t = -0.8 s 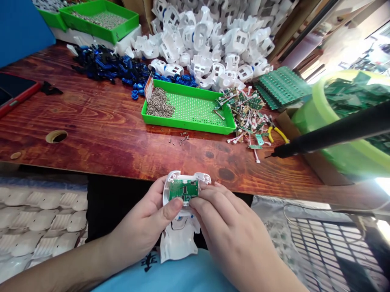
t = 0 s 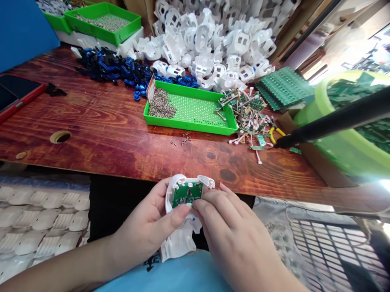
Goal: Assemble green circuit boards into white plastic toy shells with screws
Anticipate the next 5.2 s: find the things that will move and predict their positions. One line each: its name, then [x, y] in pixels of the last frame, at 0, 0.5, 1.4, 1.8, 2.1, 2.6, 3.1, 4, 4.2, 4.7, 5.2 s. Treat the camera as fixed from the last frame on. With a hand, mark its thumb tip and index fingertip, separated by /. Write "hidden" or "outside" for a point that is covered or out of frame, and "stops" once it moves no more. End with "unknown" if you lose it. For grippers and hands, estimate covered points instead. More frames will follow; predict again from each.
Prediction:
white plastic toy shell with green circuit board: [183, 215] [181, 212] [182, 217] [182, 207] [176, 203] [152, 191] [124, 174] [88, 179] [84, 176] [79, 174] [133, 187]
round blue plastic button: [137, 96] [137, 96] [137, 96] [137, 96] [137, 96] [137, 96] [137, 96] [137, 96] [125, 120] [118, 119] [136, 195]
left hand: [188, 202]/[193, 181] [183, 193]/[187, 180] [184, 199]/[186, 177] [187, 192]/[184, 175] [179, 194]/[174, 171] [157, 169]/[157, 153] [122, 168]/[130, 148] [66, 176]/[91, 153] [70, 172]/[83, 154] [66, 187]/[82, 153] [134, 206]/[137, 160]
right hand: [202, 213]/[192, 207] [201, 209]/[188, 206] [194, 203]/[199, 204] [194, 194]/[194, 191] [186, 192]/[190, 191] [197, 157]/[193, 150] [155, 91]/[154, 95] [115, 109]/[117, 106] [117, 110]/[122, 104] [109, 111]/[116, 110] [138, 204]/[134, 200]

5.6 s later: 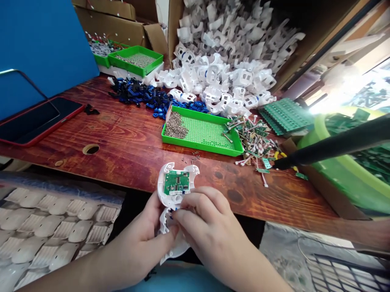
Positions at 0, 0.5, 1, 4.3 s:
white plastic toy shell with green circuit board: [174, 207] [202, 185] [212, 177] [215, 177]
round blue plastic button: [171, 214] [196, 191] [207, 182] [211, 184]
left hand: [181, 217]/[181, 182] [209, 192]/[202, 173] [211, 180]/[196, 157] [138, 106]/[138, 100]
right hand: [180, 224]/[173, 217] [296, 193]/[297, 192] [269, 173]/[260, 168] [248, 188]/[251, 180]

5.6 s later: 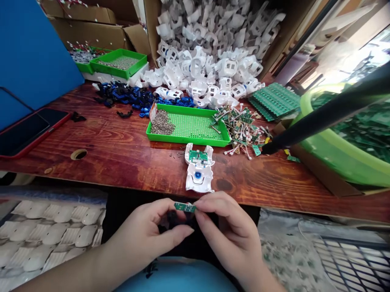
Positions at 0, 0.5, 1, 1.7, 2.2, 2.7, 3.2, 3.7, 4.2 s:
small green circuit board with red-white wire: [185, 208] [188, 216] [186, 218] [183, 218] [182, 215] [182, 216] [179, 217] [177, 215] [175, 209]
black plastic bracket: [174, 217] [175, 219] [175, 218] [171, 216] [172, 215] [171, 216] [171, 217] [167, 217] [164, 212]
left hand: [189, 227]/[186, 226] [195, 224]/[192, 234] [193, 225]/[183, 240] [186, 224]/[177, 245] [186, 220]/[190, 232] [182, 219]/[180, 241] [184, 224]/[185, 241] [177, 223]/[187, 227] [176, 215]/[185, 216]
right hand: [200, 216]/[194, 209] [202, 224]/[200, 219] [202, 224]/[195, 222] [194, 236]/[189, 222] [197, 226]/[189, 221] [193, 228]/[183, 214] [193, 226]/[179, 215] [193, 224]/[188, 211] [187, 225]/[185, 207]

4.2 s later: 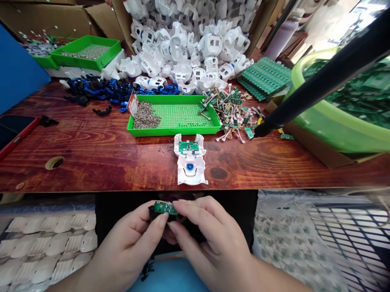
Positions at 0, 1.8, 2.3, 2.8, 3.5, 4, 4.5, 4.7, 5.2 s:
small green circuit board with red-white wire: [165, 208] [177, 245] [172, 240] [175, 235] [183, 260] [187, 258] [188, 268] [182, 236] [172, 219]
black plastic bracket: [153, 213] [167, 257] [164, 249] [169, 243] [179, 266] [176, 269] [176, 279] [167, 248] [162, 226]
left hand: [168, 213]/[179, 212] [166, 248]/[184, 226] [163, 245]/[179, 233] [165, 239]/[179, 237] [178, 260]/[179, 261] [173, 260]/[189, 251] [176, 268]/[192, 255] [174, 242]/[189, 241] [176, 223]/[192, 223]

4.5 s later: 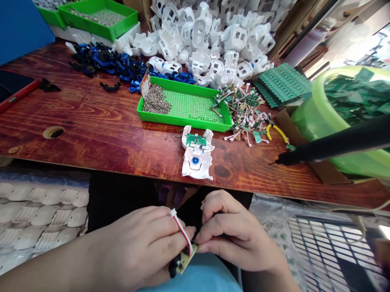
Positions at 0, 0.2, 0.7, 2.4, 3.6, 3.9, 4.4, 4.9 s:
white plastic toy shell with green circuit board: [197, 152] [197, 152] [197, 152] [197, 151] [176, 172] [176, 182] [172, 174] [175, 176]
small green circuit board with red-white wire: [186, 257] [184, 226] [177, 209] [199, 159] [176, 182] [173, 193] [169, 185] [172, 185]
black plastic bracket: [174, 266] [169, 235] [167, 214] hidden [172, 187] [170, 189] [166, 192] [173, 195]
left hand: [176, 256]/[191, 246] [175, 231]/[191, 232] [179, 213]/[196, 216] [200, 159]/[197, 154] [171, 182]/[169, 169] [165, 193]/[164, 177] [171, 185]/[163, 169] [178, 187]/[177, 169]
right hand: [199, 249]/[198, 243] [201, 239]/[198, 222] [186, 230]/[185, 205] [203, 171]/[196, 157] [191, 192]/[187, 184] [190, 200]/[187, 198] [181, 192]/[178, 186] [180, 192]/[185, 191]

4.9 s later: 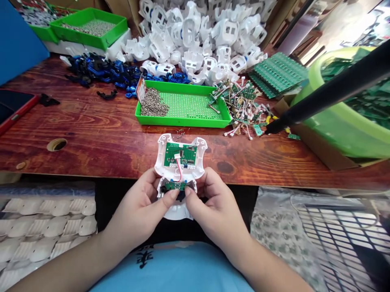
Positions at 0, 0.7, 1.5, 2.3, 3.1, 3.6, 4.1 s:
white plastic toy shell with green circuit board: [179, 176] [184, 184] [184, 179] [184, 179] [178, 177] [181, 183] [178, 181]
small green circuit board with red-white wire: [176, 186] [184, 193] [181, 192] [180, 189] [176, 185] [179, 186] [176, 189]
black plastic bracket: [179, 195] hidden hidden [183, 199] [177, 195] [176, 200] [173, 202]
left hand: [182, 186]/[180, 169] [170, 202]/[186, 181] [176, 200]/[186, 182] [184, 192]/[187, 172] [178, 187]/[184, 175] [177, 190]/[189, 175] [168, 199]/[177, 171]
right hand: [185, 191]/[190, 190] [175, 203]/[184, 178] [176, 202]/[187, 179] [189, 192]/[185, 180] [200, 198]/[199, 189] [183, 207]/[180, 201] [175, 208]/[179, 206]

